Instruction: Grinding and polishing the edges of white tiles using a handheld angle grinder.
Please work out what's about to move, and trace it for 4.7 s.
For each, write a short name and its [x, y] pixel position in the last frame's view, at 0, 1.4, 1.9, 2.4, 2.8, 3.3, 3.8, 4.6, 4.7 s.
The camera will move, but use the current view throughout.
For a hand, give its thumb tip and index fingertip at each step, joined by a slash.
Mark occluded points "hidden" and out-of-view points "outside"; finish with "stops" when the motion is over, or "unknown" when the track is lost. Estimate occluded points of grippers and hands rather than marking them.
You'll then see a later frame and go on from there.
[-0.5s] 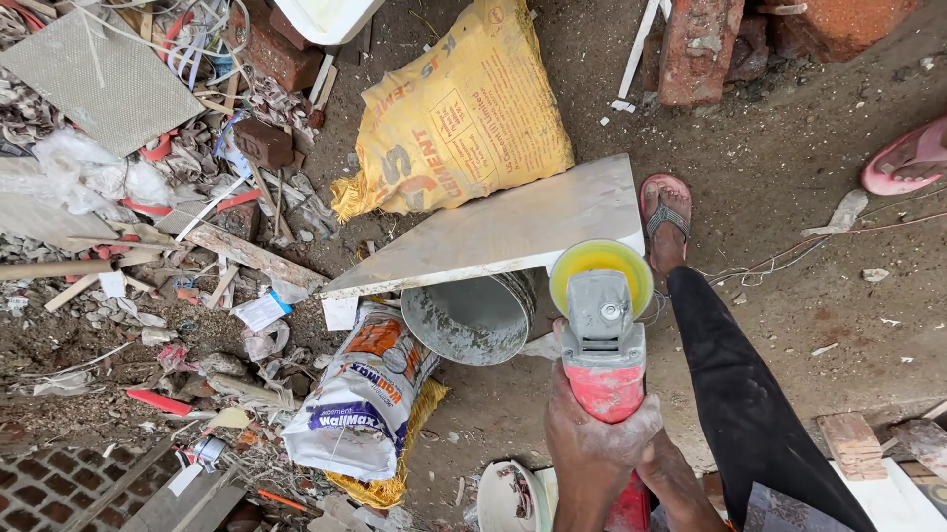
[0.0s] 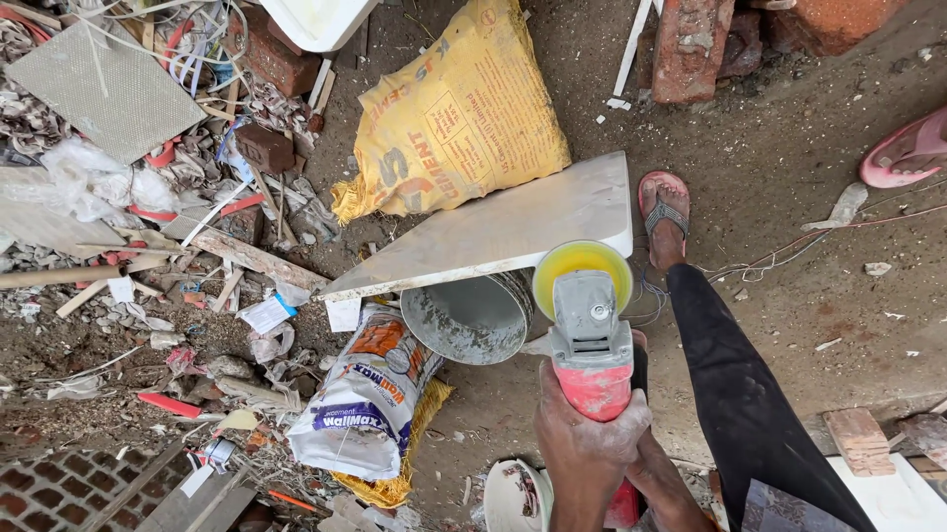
red angle grinder with yellow disc: [595, 369] hidden hidden [517, 454] [598, 384] [600, 338] [610, 329] [543, 344] [538, 348]

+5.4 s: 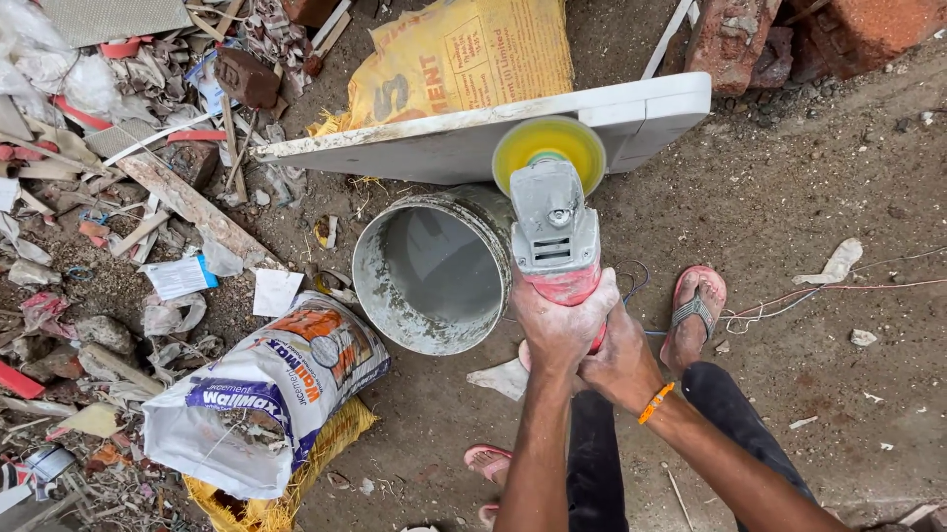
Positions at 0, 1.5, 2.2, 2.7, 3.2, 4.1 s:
red angle grinder with yellow disc: [559, 266] [503, 407] [447, 445] [430, 449] [477, 453] [498, 527]
left hand: [614, 275]/[559, 235] [535, 408]/[497, 387] [467, 446]/[438, 429] [450, 451]/[427, 436] [493, 441]/[471, 430] [509, 528]/[496, 510]
right hand: [566, 349]/[589, 288] [589, 489]/[574, 420] [546, 508]/[521, 452] [509, 525]/[487, 466] [577, 499]/[542, 447] outside/[554, 527]

